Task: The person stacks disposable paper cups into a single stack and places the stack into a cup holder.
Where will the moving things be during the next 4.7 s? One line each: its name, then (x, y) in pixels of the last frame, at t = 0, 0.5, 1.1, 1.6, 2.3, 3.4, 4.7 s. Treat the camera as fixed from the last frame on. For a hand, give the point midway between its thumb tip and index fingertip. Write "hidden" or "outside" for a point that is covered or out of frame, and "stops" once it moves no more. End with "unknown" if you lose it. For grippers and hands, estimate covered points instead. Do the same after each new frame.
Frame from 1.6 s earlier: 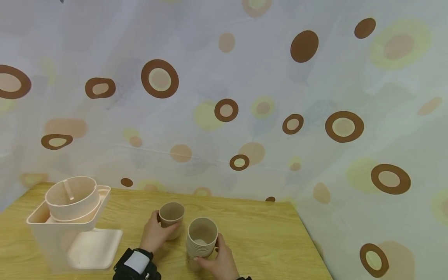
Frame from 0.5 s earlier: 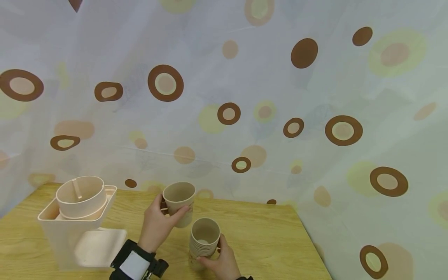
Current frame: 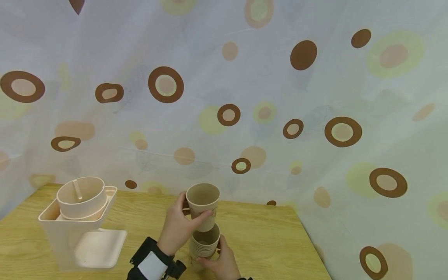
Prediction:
brown paper cup: (203, 205) (208, 214) (207, 219) (207, 221) (207, 224) (206, 229) (206, 227)
left hand: (211, 198) (217, 206) (214, 212) (214, 215) (214, 218) (213, 224) (212, 220)

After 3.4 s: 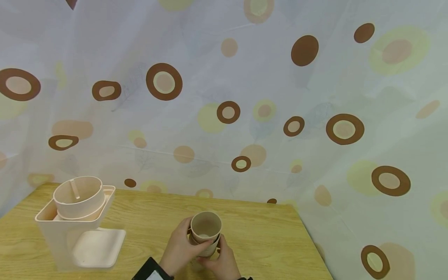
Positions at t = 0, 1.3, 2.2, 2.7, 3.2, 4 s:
left hand: (213, 224) (212, 219) (212, 220) (212, 221) (210, 222) (211, 236)

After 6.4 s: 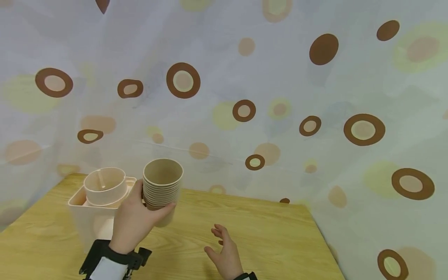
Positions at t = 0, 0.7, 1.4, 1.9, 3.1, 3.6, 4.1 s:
brown paper cup: (163, 175) (128, 155) (91, 133) (97, 138) (101, 154) (100, 157) (101, 161)
stack of brown paper cups: (162, 191) (130, 175) (96, 154) (100, 156) (102, 167) (101, 170) (103, 173)
left hand: (171, 189) (141, 174) (107, 152) (111, 153) (117, 168) (116, 170) (115, 173)

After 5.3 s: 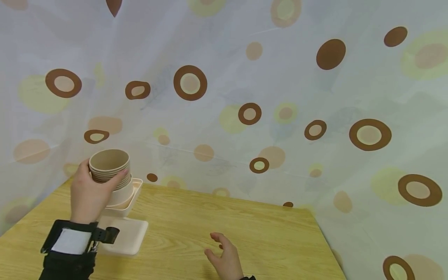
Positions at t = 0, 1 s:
left hand: (120, 163) (125, 173)

